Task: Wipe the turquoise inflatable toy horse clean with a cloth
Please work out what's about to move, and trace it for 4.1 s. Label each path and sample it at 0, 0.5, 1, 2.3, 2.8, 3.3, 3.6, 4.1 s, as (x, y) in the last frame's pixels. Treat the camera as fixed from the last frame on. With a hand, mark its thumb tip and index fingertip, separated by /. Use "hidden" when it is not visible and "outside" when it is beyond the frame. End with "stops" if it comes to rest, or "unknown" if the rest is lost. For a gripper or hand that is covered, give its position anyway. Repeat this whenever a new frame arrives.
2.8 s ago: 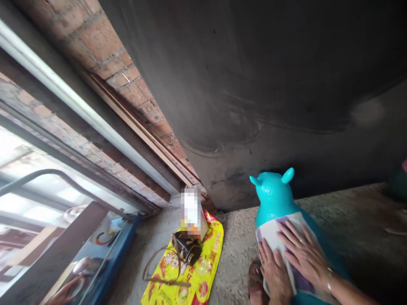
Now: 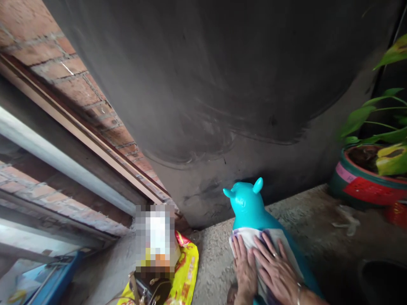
white and purple striped cloth: (262, 257) (272, 283) (247, 216) (269, 257) (266, 253) (277, 285) (261, 252) (272, 276)
left hand: (247, 251)/(238, 239) (259, 286)/(248, 268) (244, 226)/(236, 217) (283, 276)/(262, 251) (275, 270)/(254, 247) (268, 290)/(256, 270) (255, 254)/(242, 240) (260, 274)/(247, 257)
right hand: (263, 267)/(250, 249) outside/(268, 287) (244, 217)/(235, 204) (273, 252)/(276, 233) (261, 239)/(267, 221) (289, 304)/(281, 278) (259, 254)/(250, 236) (279, 299)/(262, 272)

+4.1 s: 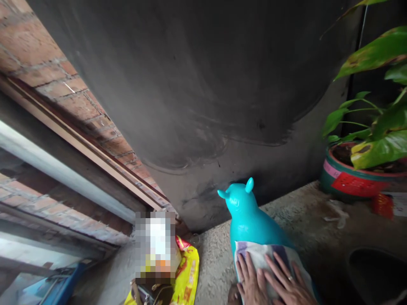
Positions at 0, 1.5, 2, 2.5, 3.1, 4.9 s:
white and purple striped cloth: (268, 271) (269, 281) (263, 263) (265, 262) (274, 274) (256, 246)
left hand: (257, 270)/(246, 255) (253, 285)/(243, 274) (247, 269)/(237, 259) (246, 256)/(237, 247) (271, 278)/(257, 261) (240, 238)/(233, 230)
right hand: (275, 293)/(259, 268) outside/(255, 290) (270, 303)/(247, 265) (257, 257)/(253, 237) (284, 277)/(287, 254) (253, 251)/(239, 233)

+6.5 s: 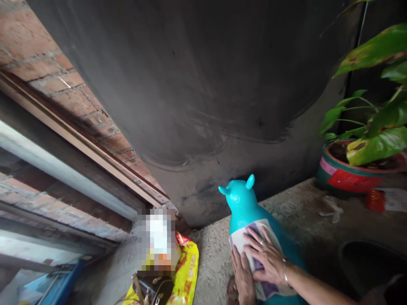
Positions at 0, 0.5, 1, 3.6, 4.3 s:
white and purple striped cloth: (259, 256) (269, 277) (268, 269) (261, 254) (263, 262)
left hand: (242, 258)/(233, 249) (241, 255)/(234, 243) (234, 246)/(235, 251) (256, 259)/(244, 247) (254, 266)/(243, 252)
right hand: (258, 280)/(242, 251) (280, 251)/(272, 239) unknown

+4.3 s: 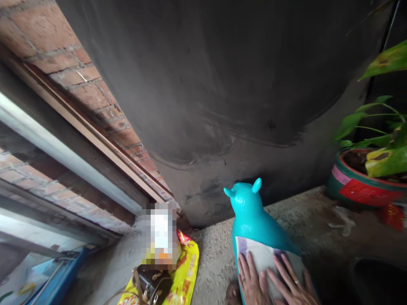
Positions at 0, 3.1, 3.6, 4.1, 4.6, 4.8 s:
white and purple striped cloth: (267, 269) (271, 284) (263, 252) (269, 266) (265, 257) (267, 257)
left hand: (257, 273)/(246, 257) (264, 286)/(253, 281) unknown

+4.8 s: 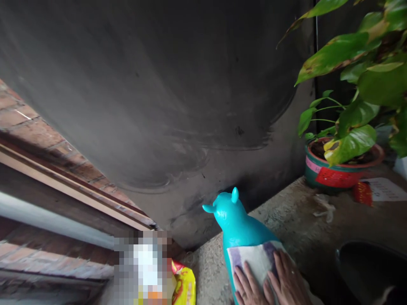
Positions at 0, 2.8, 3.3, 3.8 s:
white and purple striped cloth: (259, 271) (260, 278) (255, 271) (266, 293)
right hand: (269, 274)/(277, 255) (266, 280)/(274, 255) (257, 260)/(265, 242) outside/(259, 289)

